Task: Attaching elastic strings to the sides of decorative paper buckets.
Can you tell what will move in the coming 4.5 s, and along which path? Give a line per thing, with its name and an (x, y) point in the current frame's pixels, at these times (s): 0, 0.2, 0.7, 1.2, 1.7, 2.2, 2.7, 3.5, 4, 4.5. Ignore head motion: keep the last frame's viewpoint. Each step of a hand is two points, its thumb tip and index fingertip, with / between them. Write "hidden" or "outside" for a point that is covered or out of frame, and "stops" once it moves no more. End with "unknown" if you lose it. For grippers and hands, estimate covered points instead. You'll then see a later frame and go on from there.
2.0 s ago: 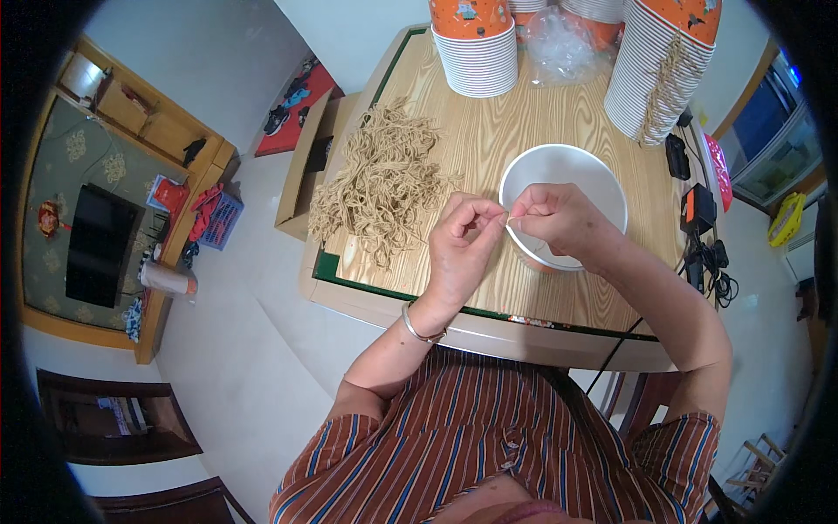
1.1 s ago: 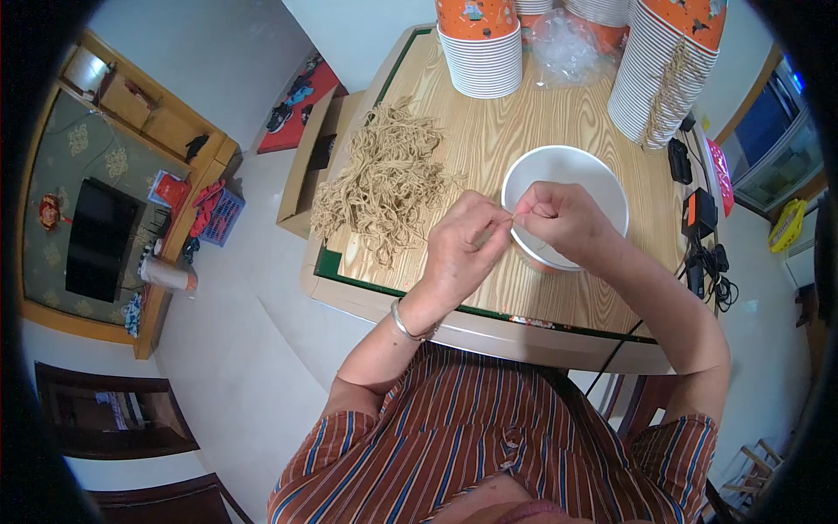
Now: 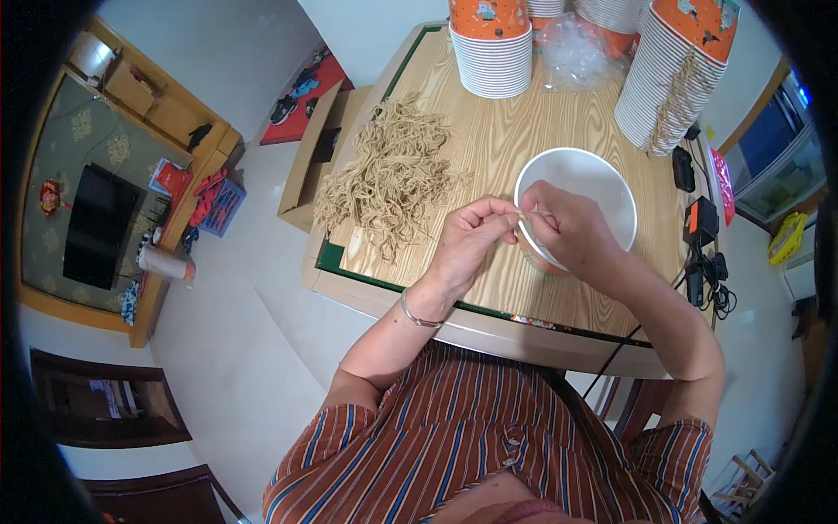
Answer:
tan elastic string: (526, 214) (524, 217) (529, 219) (526, 218) (529, 218) (542, 231) (530, 217) stops

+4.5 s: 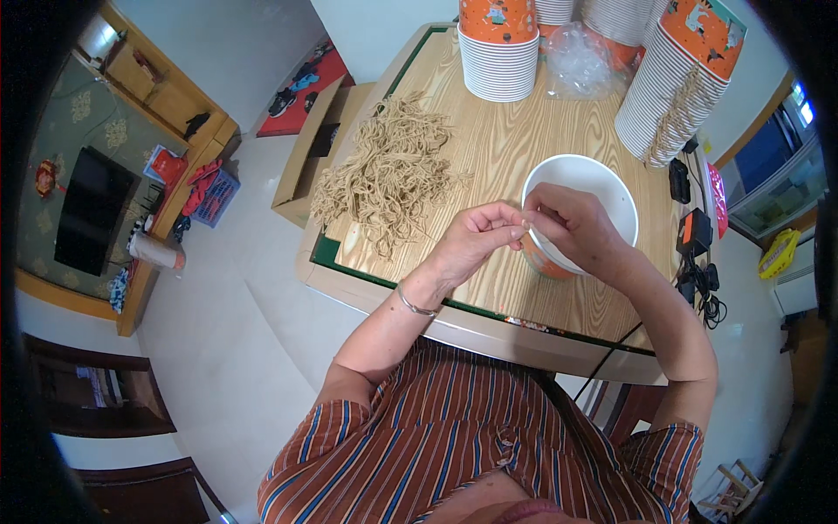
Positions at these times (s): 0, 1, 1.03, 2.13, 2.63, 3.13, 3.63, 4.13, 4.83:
orange paper bucket with white interior: (580, 216) (574, 217) (573, 217) (574, 219) (574, 220) (572, 224) (572, 230) (572, 234) (549, 233)
tan elastic string: (526, 221) (520, 228) (519, 228) (518, 226) (531, 223) (539, 233) (560, 201) (582, 192) (604, 194)
left hand: (517, 227)/(524, 226) (516, 236)/(514, 235) (515, 236)/(512, 235) (515, 228)/(518, 224) (517, 233)/(516, 230) (519, 236)/(517, 231) (514, 233)/(511, 229) (512, 240)/(510, 238) (548, 308)/(557, 296)
right hand: (530, 219)/(539, 214) (527, 223)/(530, 221) (526, 224)/(530, 222) (517, 218)/(522, 212) (530, 194)/(523, 178) (532, 201)/(528, 190) (609, 173)/(621, 171) (642, 158)/(646, 150) (634, 90)/(614, 83)

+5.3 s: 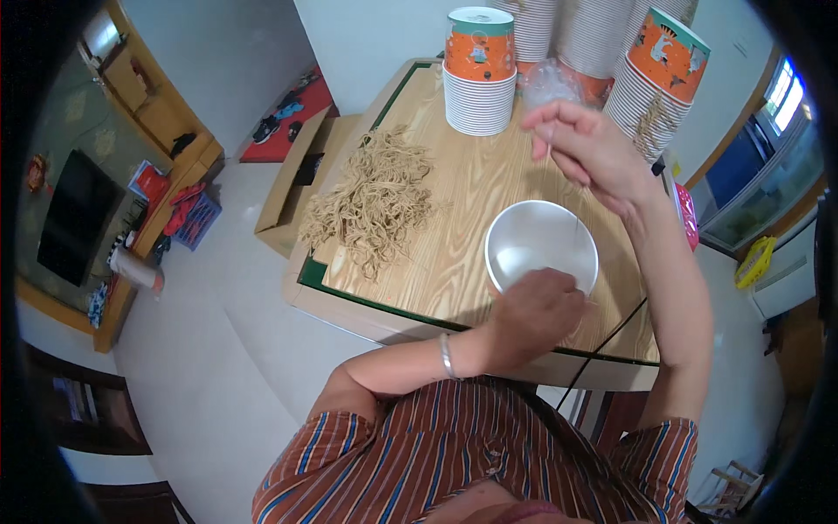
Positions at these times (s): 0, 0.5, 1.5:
tan elastic string: (555, 210) (569, 255) (520, 258)
left hand: (565, 306)/(570, 291) (512, 214)/(520, 183) (503, 227)/(506, 220)
right hand: (541, 125)/(527, 123) (544, 191)/(530, 179) (517, 231)/(519, 223)

